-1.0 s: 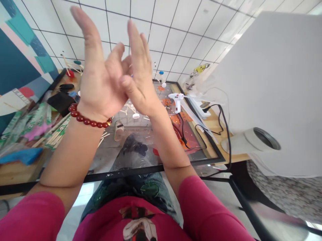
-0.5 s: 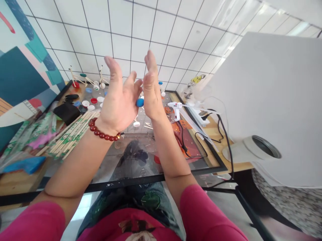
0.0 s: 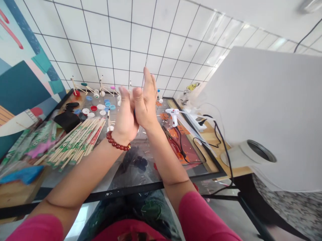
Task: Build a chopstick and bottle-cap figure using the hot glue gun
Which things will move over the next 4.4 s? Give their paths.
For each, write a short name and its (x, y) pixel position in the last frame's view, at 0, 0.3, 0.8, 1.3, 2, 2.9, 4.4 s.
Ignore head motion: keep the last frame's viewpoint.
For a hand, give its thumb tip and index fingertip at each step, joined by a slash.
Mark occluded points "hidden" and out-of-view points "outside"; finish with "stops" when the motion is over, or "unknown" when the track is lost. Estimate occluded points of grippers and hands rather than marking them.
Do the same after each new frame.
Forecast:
small blue clay lump: (140, 112) (141, 113) (136, 113) (135, 105) hidden (141, 97) (159, 119)
left hand: (117, 84)/(145, 80) (133, 82)/(157, 84) (126, 91)/(145, 93) (121, 78)/(140, 90) (146, 97)/(139, 102) (139, 90)/(139, 96) (87, 80)/(91, 87)
right hand: (134, 85)/(142, 67) (134, 90)/(141, 72) (147, 80)/(141, 67) (134, 108)/(130, 103) (139, 103)/(134, 99) (137, 104)/(134, 93) (162, 121)/(158, 119)

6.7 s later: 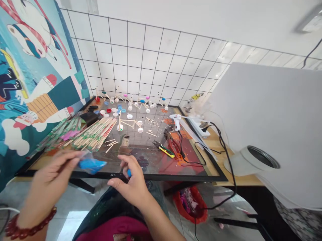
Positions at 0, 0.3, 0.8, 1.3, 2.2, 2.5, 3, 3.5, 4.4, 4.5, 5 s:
small blue clay lump: (129, 173) (133, 172) (139, 170) (144, 168) (143, 168) (140, 170) hidden hidden hidden hidden hidden
clear plastic bag of blue clay: (112, 161) (128, 165) (128, 165) (132, 156) (134, 157) (136, 157) (130, 160) (130, 163) (131, 161) (131, 161) (135, 151)
right hand: (105, 181)/(113, 160) (132, 165)/(127, 162) (136, 161)/(131, 156) (131, 163)/(131, 168) (136, 164)/(134, 169) (133, 164)/(130, 169) (130, 169)/(127, 162) (132, 168)/(126, 163) (134, 164)/(129, 164) (134, 164)/(129, 164) (139, 158)/(134, 151)

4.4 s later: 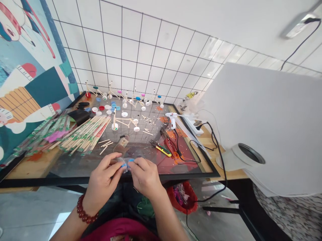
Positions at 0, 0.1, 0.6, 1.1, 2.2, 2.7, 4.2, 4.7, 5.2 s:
small blue clay lump: hidden hidden hidden (144, 163) (157, 161) (150, 165) hidden hidden (145, 190)
clear plastic bag of blue clay: (128, 163) (128, 163) (132, 152) (133, 150) (142, 155) (134, 167) (34, 163) (65, 159) (116, 191)
left hand: (121, 166)/(125, 166) (120, 166)/(126, 163) (116, 156)/(119, 155) (136, 167)/(145, 165) (120, 153)/(118, 145) (130, 160)/(130, 166) (42, 142)/(43, 145) (67, 140)/(59, 141) (129, 184)/(126, 188)
right hand: (131, 167)/(126, 166) (131, 167)/(126, 167) (136, 159)/(130, 152) (144, 151)/(143, 148) (142, 161)/(145, 159) (136, 160)/(136, 164) unknown

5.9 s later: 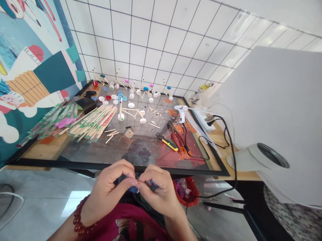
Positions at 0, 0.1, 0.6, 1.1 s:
small blue clay lump: (153, 183) (152, 184) (146, 173) (137, 158)
clear plastic bag of blue clay: (131, 187) (131, 188) (109, 172) hidden
left hand: (134, 176)/(132, 186) (134, 177)/(131, 187) (106, 157)/(109, 159) (71, 136)/(65, 126)
right hand: (135, 182)/(138, 189) (136, 182)/(138, 190) (129, 171)/(133, 173) (131, 162)/(129, 153)

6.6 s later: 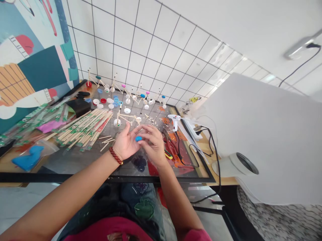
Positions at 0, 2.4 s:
small blue clay lump: (139, 139) (148, 172)
right hand: (138, 140)/(137, 137) (152, 167)/(166, 132)

